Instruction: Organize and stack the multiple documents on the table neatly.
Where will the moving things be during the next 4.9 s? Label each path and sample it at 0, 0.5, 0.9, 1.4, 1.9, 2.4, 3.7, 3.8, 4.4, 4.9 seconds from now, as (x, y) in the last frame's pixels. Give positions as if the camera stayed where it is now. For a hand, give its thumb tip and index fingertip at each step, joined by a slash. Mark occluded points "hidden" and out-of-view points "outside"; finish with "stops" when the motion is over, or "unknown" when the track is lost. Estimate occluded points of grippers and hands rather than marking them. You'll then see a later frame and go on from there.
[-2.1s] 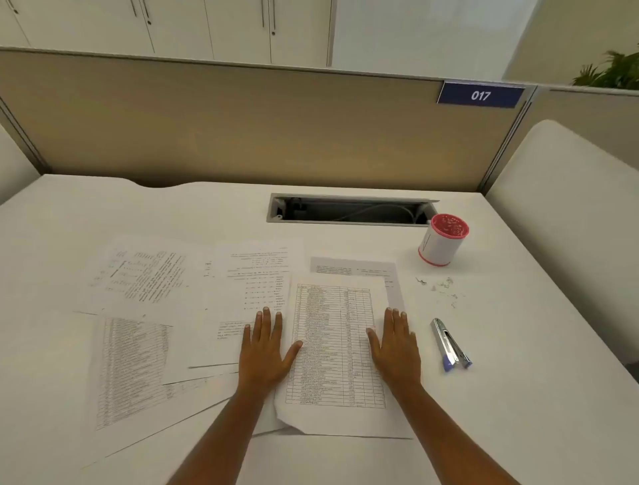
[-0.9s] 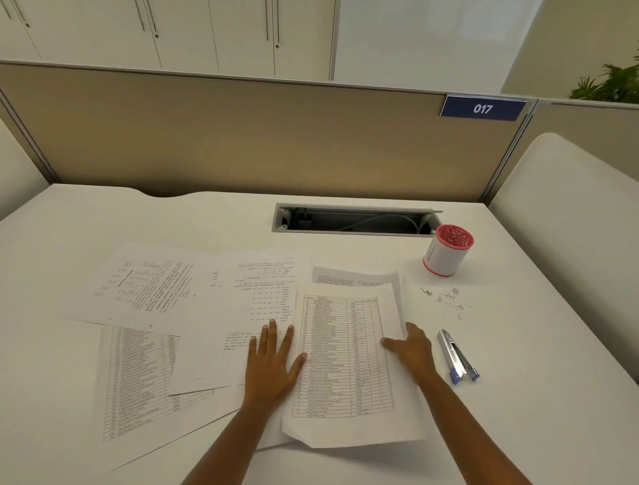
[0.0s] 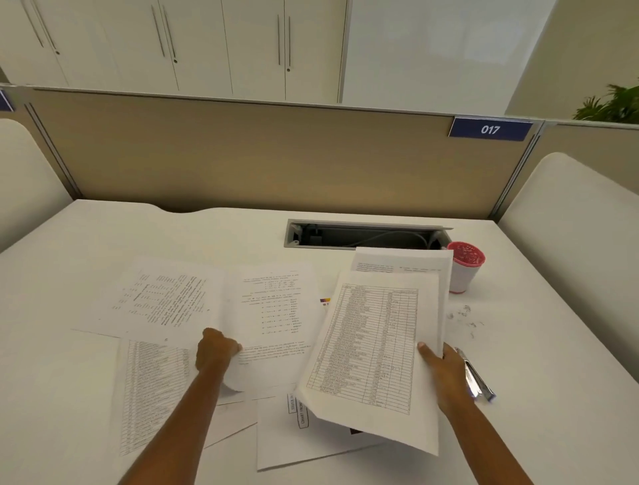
stack of printed papers: (374, 345) (363, 354) (370, 348) (357, 310) (369, 285) (369, 294) (374, 320) (375, 319) (378, 325) (339, 313)
sheet with colourful chart: (305, 425) (305, 425) (305, 425) (305, 425) (305, 425) (305, 425) (275, 355) (279, 357) (253, 342) hidden
sheet with bold text paragraphs: (163, 301) (163, 301) (163, 301) (163, 301) (163, 301) (163, 301) (163, 301) (186, 301) (194, 298) (194, 298)
left hand: (239, 348)/(216, 343) (223, 349)/(209, 350) (232, 332)/(226, 325) (308, 318)/(305, 295) (324, 287)/(321, 268) (329, 304)/(306, 299) (231, 333)/(221, 336) (236, 331)/(228, 336) (211, 323)/(201, 326) (285, 293)/(288, 287)
right hand: (420, 343)/(421, 340) (408, 343)/(409, 341) (414, 342)/(412, 342) (398, 317)/(397, 316) (404, 297)/(413, 287) (411, 312)/(411, 306) (413, 325)/(413, 326) (414, 324)/(414, 325) (416, 329)/(416, 329) (384, 315)/(385, 312)

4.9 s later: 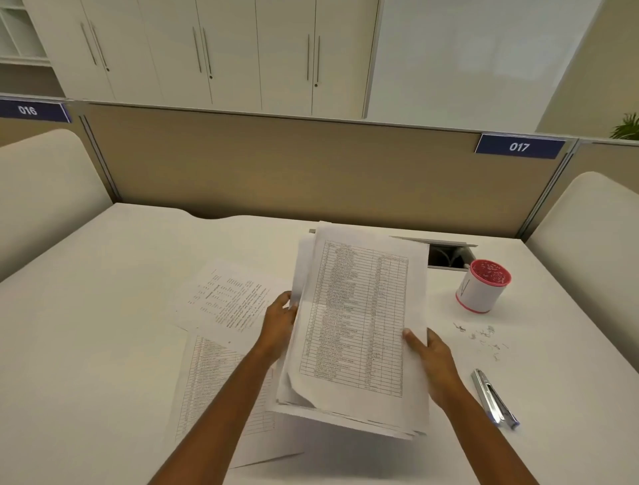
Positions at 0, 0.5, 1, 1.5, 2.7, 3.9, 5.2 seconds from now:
stack of printed papers: (357, 325) (368, 352) (374, 355) (385, 345) (374, 356) (356, 342) (346, 329)
sheet with bold text paragraphs: (236, 304) (237, 305) (235, 306) (273, 320) (273, 327) (358, 304) (355, 319)
sheet with printed table: (228, 394) (228, 394) (228, 394) (228, 394) (252, 399) (317, 383) (288, 362)
left hand: (304, 301)/(308, 295) (273, 351)/(256, 333) (277, 354)/(257, 332) (259, 341)/(251, 356) (240, 354)/(220, 347) (302, 311)/(308, 321) (295, 314)/(295, 299)
right hand: (403, 329)/(404, 327) (412, 354)/(413, 346) (421, 359)/(425, 350) (430, 348)/(433, 341) (418, 355)/(427, 345) (407, 348)/(399, 347) (400, 358)/(406, 345)

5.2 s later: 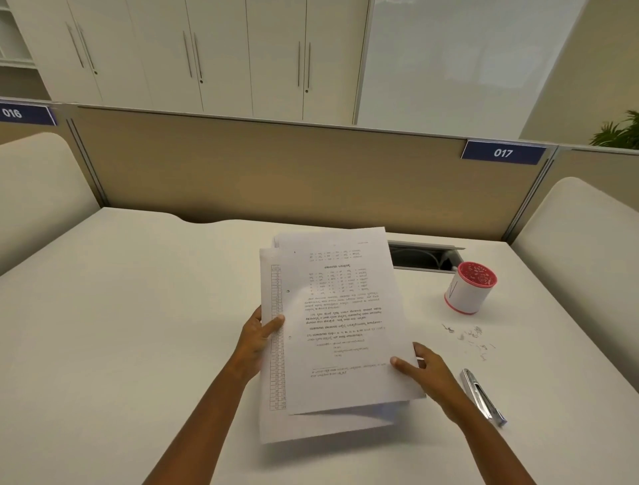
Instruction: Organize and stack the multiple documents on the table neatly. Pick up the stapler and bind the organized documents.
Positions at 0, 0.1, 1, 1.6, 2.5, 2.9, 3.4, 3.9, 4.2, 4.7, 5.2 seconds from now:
stack of printed papers: (337, 332) (341, 335) (351, 313) (354, 311) (339, 306) (355, 305) (358, 314) (361, 324) (363, 321) (351, 323) (332, 330)
silver and blue stapler: (482, 398) (482, 398) (482, 398) (482, 398) (415, 325) (395, 227) (383, 206) (365, 209) (369, 203) (402, 217) (432, 342)
left hand: (286, 318)/(287, 303) (289, 318)/(287, 304) (319, 301)/(318, 284) (324, 312)/(321, 305) (312, 296)/(313, 296) (330, 296)/(328, 294) (327, 301)/(330, 297) (331, 304)/(333, 298) (333, 302)/(336, 297) (325, 301)/(328, 299) (306, 310)/(306, 311)
right hand: (390, 359)/(396, 346) (389, 349)/(403, 332) (382, 319)/(397, 305) (423, 375)/(423, 360) (425, 325)/(402, 322) (388, 231)/(382, 212) (369, 221)/(371, 199) (352, 222)/(351, 204) (358, 213)/(357, 199) (393, 213)/(396, 204) (424, 339)/(436, 342)

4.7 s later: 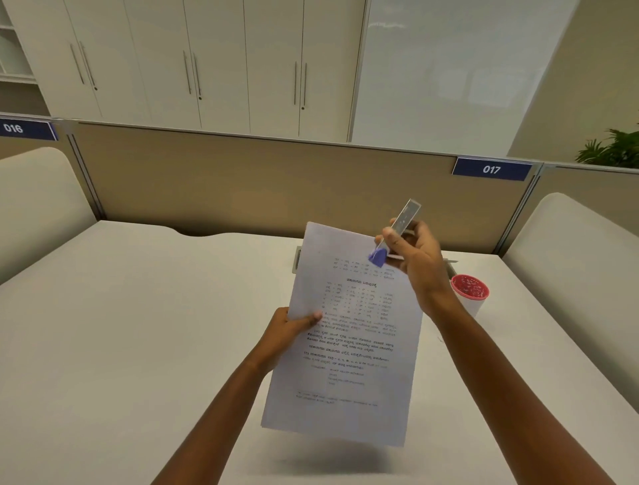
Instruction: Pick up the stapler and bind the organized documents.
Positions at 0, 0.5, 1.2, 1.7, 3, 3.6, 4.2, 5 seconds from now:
stack of printed papers: (347, 335) (329, 342) (332, 339) (350, 309) (341, 290) (342, 298) (355, 338) (320, 341)
silver and blue stapler: (395, 232) (427, 354) (436, 406) hidden (441, 395) stops
left hand: (322, 314)/(324, 311) (302, 323)/(302, 323) (305, 318)/(305, 319) (336, 309)/(340, 297) (317, 245)/(325, 241) (309, 247)/(323, 241) (326, 242)/(344, 238) (306, 251)/(302, 252)
right hand: (387, 227)/(390, 219) (420, 351)/(431, 354) (419, 362)/(434, 357) (327, 252)/(349, 231) (322, 283)/(325, 244) (320, 283)/(330, 257) (357, 254)/(347, 237) (398, 286)/(394, 280)

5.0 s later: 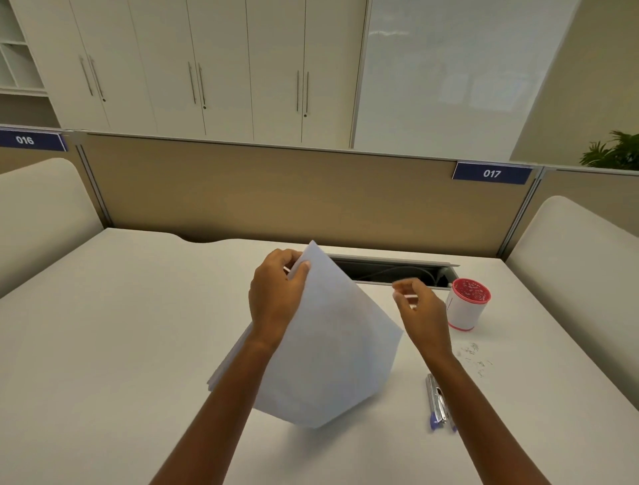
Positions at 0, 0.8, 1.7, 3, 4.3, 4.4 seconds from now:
stack of printed papers: (319, 345) (324, 332) (324, 338) (322, 346) (316, 342) (313, 343)
silver and blue stapler: (438, 403) (413, 381) (361, 306) (346, 312) (378, 281) (358, 309)
left hand: (305, 256)/(302, 258) (300, 266)/(303, 268) (326, 270)/(326, 267) (329, 277)/(327, 273) (301, 285)/(305, 288) (305, 282)/(309, 285)
right hand: (397, 290)/(393, 284) (409, 366)/(407, 376) (346, 277)/(330, 289) (339, 280)/(328, 296) (377, 252)/(367, 263) (347, 280)/(336, 291)

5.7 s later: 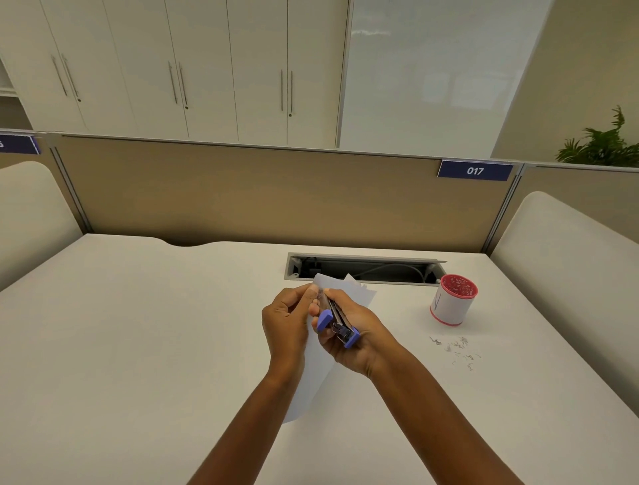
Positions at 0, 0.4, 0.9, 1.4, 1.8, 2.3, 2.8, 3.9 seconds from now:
stack of printed papers: (318, 350) (322, 347) (327, 320) (317, 330) (320, 339) (322, 341) (321, 342) (327, 359)
silver and blue stapler: (336, 318) (342, 313) (344, 312) (347, 301) (343, 285) (342, 288) (339, 291) (337, 309)
left hand: (308, 287)/(311, 281) (314, 282)/(319, 277) (316, 270)/(320, 268) (312, 264)/(319, 266) (319, 268)/(325, 267) (316, 268)/(321, 273) (316, 270)/(319, 274) (324, 292)/(325, 298)
right hand: (328, 290)/(314, 306) (331, 286)/(312, 300) (341, 283)/(324, 294) (328, 276)/(337, 275) (324, 277)/(335, 272) (323, 281)/(335, 271) (320, 293)/(328, 282) (339, 322)/(335, 302)

